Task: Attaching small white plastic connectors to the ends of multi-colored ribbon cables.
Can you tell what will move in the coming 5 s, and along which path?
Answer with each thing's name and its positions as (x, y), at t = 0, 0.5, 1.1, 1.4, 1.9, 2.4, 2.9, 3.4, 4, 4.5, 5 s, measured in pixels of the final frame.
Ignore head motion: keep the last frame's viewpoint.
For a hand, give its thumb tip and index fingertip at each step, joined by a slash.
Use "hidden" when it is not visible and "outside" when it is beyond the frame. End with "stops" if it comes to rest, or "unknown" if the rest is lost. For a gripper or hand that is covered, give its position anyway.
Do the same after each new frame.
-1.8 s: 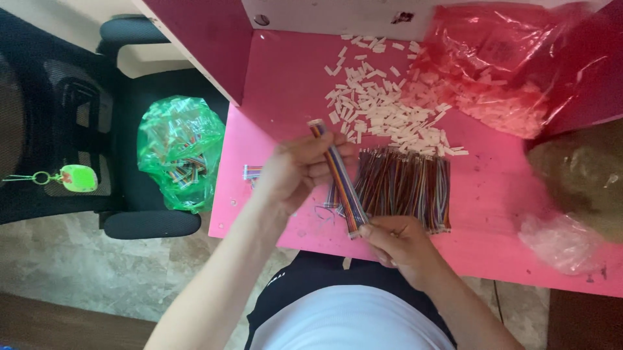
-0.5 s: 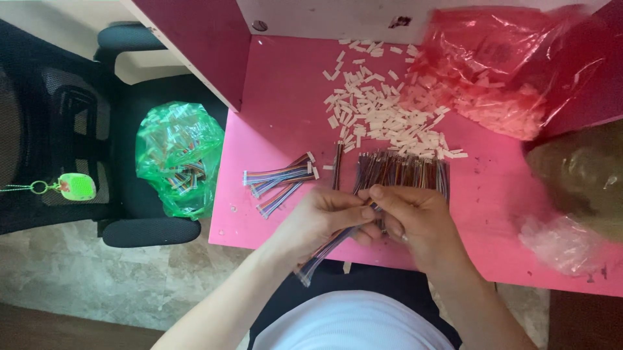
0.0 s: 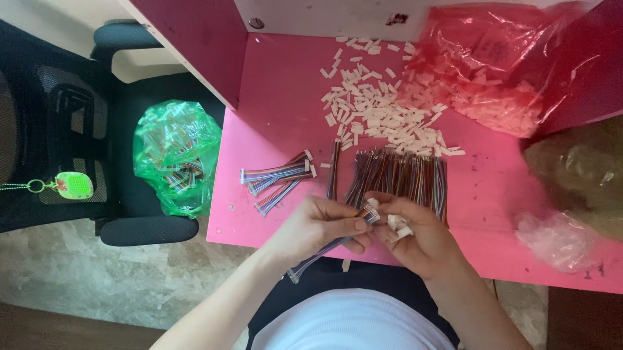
multi-colored ribbon cable: (331, 244) (329, 248) (318, 242) (316, 239) (311, 239) (321, 236) (326, 232) (323, 227) (316, 216) (314, 219) (277, 188)
handful of white plastic connectors: (400, 227) (407, 243) (408, 242) (408, 242) (406, 231) (400, 222) (399, 223) (397, 223) (395, 241) (393, 244) (397, 240)
small white plastic connector: (373, 203) (375, 221) (371, 225) (370, 224) (366, 224) (366, 224) (366, 218) (364, 218) (364, 212) (362, 214) (318, 178)
left hand: (361, 222)/(372, 222) (360, 229)/(369, 231) (351, 233)/(355, 240) (351, 230)/(353, 238) (351, 231)/(349, 236) (353, 235)/(349, 238) (350, 224)/(349, 237) (358, 223)/(350, 235) (348, 226)/(340, 215) (349, 230)/(349, 219) (313, 188)/(313, 183)
right hand: (388, 204)/(371, 199) (381, 223)/(368, 221) (381, 225)/(370, 219) (381, 223)/(368, 219) (377, 224)/(368, 219) (372, 226)/(367, 221) (370, 224)/(365, 218) (369, 220)/(365, 215) (371, 212)/(365, 211) (370, 211)/(362, 213) (385, 199)/(373, 212)

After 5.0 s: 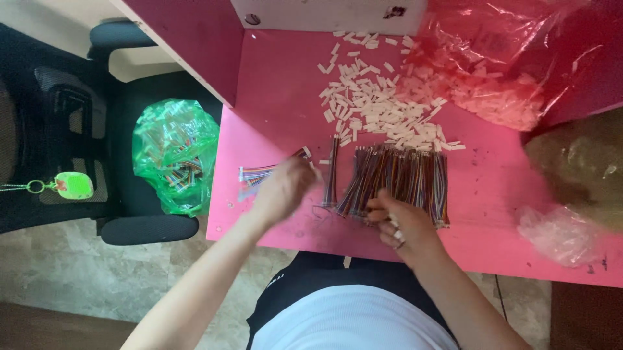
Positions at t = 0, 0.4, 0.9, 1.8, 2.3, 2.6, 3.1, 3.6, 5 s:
multi-colored ribbon cable: (273, 183) (264, 169) stops
multi-colored ribbon cable: (332, 171) (332, 171) (343, 180) (327, 198) (339, 229) (343, 229) (337, 225) (332, 230) (317, 236)
handful of white plastic connectors: (398, 234) (396, 232) (369, 227) (374, 239) (381, 235) (386, 233) (397, 228) (397, 227) (390, 237)
small white plastic connector: (316, 173) (299, 164) stops
left hand: (312, 184)/(313, 178) (335, 195)/(317, 179) (346, 208)/(347, 182) (320, 153)/(334, 153) (372, 199)/(375, 201) (371, 202)/(378, 203) (361, 200)/(369, 201) (359, 204)/(368, 206) (352, 216)/(362, 219)
right hand: (385, 193)/(373, 207) (383, 199)/(372, 196) (356, 196)/(352, 212) (346, 245)/(349, 255) (381, 181)/(366, 181) (385, 182)/(366, 186) (391, 177)/(365, 194) (386, 183)/(360, 199) (372, 219)/(353, 205)

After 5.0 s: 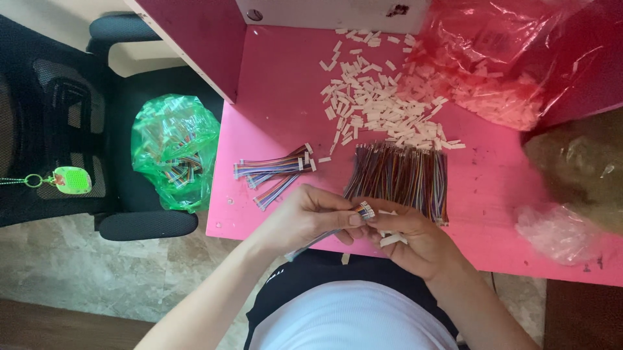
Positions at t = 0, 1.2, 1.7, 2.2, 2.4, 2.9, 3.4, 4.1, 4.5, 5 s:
multi-colored ribbon cable: (325, 233) (311, 226) (314, 227) (312, 224) (308, 239) (310, 236) (317, 239) (319, 223) (320, 211) (315, 213)
handful of white plastic connectors: (392, 236) (402, 218) (399, 210) (395, 213) (399, 217) (397, 215) (398, 216) (394, 211) (396, 206) (385, 207)
left hand: (355, 215)/(366, 218) (351, 221)/(350, 226) (351, 218)/(351, 228) (346, 203)/(350, 209) (344, 210)/(347, 215) (347, 210)/(350, 213) (349, 217)/(345, 218) (347, 212)/(347, 217) (349, 204)/(345, 211) (350, 213)/(345, 223)
right hand: (374, 218)/(356, 204) (375, 215)/(367, 211) (372, 212)/(368, 207) (368, 215)/(363, 211) (371, 215)/(363, 210) (370, 215)/(364, 212) (373, 219)/(367, 215) (368, 214)/(365, 210) (370, 206)/(366, 202) (362, 211)/(358, 206)

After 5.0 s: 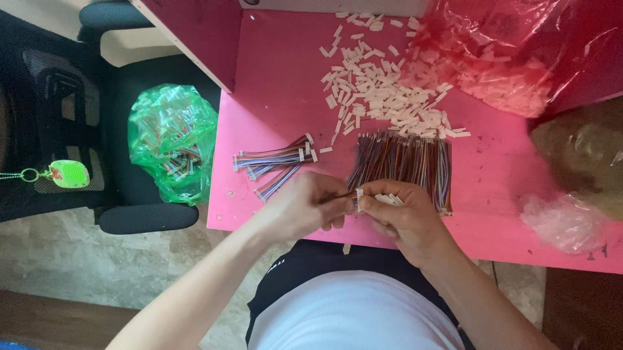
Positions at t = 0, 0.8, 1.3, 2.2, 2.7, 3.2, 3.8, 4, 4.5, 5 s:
multi-colored ribbon cable: (317, 207) (297, 175) (262, 139) stops
multi-colored ribbon cable: hidden hidden hidden (407, 183) (376, 174) (375, 228) (366, 232) (357, 231) (350, 233) (351, 234)
handful of white plastic connectors: (389, 199) hidden hidden (433, 224) (421, 227) (438, 220) (437, 194) (431, 197) (410, 212) (408, 224)
small white plastic connector: (360, 199) (329, 167) (287, 118) stops
left hand: (353, 205)/(348, 216) (319, 171)/(318, 169) (375, 202)/(364, 201) (404, 215)/(412, 216) (378, 162)/(387, 159) (397, 193)/(401, 198) (396, 201)/(399, 206) (393, 196)/(398, 207) (380, 211)/(387, 218) (384, 231)/(386, 235)
right hand: (365, 203)/(361, 198) (392, 185)/(387, 195) (405, 213)/(424, 216) (409, 217)/(401, 223) (388, 223)/(388, 231) (424, 188)/(414, 209) (403, 183)/(391, 185) (405, 181)/(395, 184) (411, 191)/(391, 188) (394, 200)/(377, 200)

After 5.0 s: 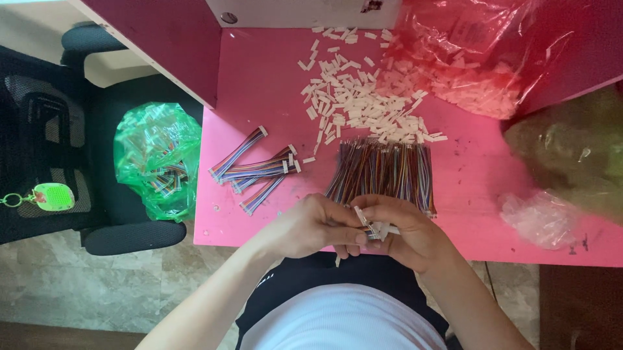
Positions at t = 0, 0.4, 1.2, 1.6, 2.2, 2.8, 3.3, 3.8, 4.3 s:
multi-colored ribbon cable: (329, 243) (328, 237) (310, 232) (310, 232) (313, 235) (319, 222) (316, 218) (245, 164) (245, 164)
handful of white plastic connectors: (386, 229) (388, 235) (397, 232) (399, 219) (393, 220) (393, 215) (389, 213) (398, 239) (406, 264)
small white plastic connector: (360, 215) (363, 216) (363, 215) (362, 221) (360, 219) (362, 213) (353, 210) (270, 141) (270, 141)
left hand: (361, 238)/(364, 242) (359, 232)/(365, 236) (350, 226)/(347, 232) (351, 227)/(347, 233) (353, 231)/(348, 237) (355, 222)/(351, 233) (341, 215)/(345, 218) (330, 192)/(331, 178) (383, 217)/(394, 217)
right hand: (371, 207)/(356, 207) (376, 214)/(361, 214) (373, 212)/(361, 212) (369, 220)/(364, 218) (364, 226)/(360, 220) (365, 215)/(361, 214) (361, 207)/(356, 209) (371, 224)/(384, 224) (390, 229)/(391, 243)

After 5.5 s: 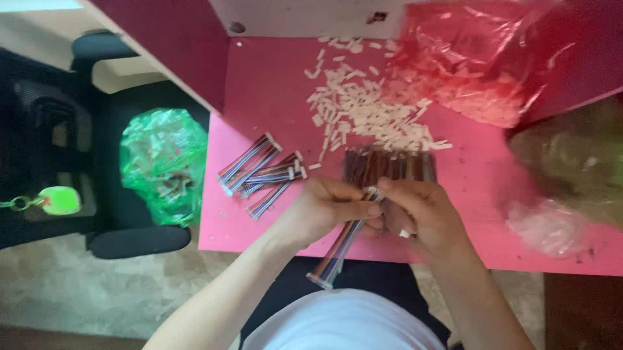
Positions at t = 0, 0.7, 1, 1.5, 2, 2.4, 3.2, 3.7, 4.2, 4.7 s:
multi-colored ribbon cable: (344, 240) (338, 240) (337, 240) (330, 252) (326, 245) (316, 245) (317, 241) (319, 243) (321, 243) (325, 236)
handful of white plastic connectors: (405, 231) (395, 237) (391, 239) (395, 235) (404, 244) (408, 245) (414, 245) (411, 230) (400, 232) (397, 232)
small white plastic connector: hidden hidden hidden (364, 207) (364, 220) (375, 226) (374, 225) (374, 231) (367, 232) (368, 232)
left hand: (371, 208)/(373, 211) (366, 204)/(374, 211) (364, 207)/(374, 213) (359, 228)/(367, 232) (359, 235)/(365, 237) (356, 235)/(358, 244) (362, 233)/(359, 241) (364, 240)/(360, 245) (360, 243)/(356, 250) (357, 238)/(356, 246)
right hand: (385, 184)/(390, 212) (383, 190)/(374, 202) (385, 191)/(373, 209) (386, 211)/(375, 202) (382, 222)/(366, 218) (384, 226)/(372, 224) (384, 226)/(372, 220) (382, 232)/(374, 225) (370, 239)/(367, 233) (369, 237)/(367, 231)

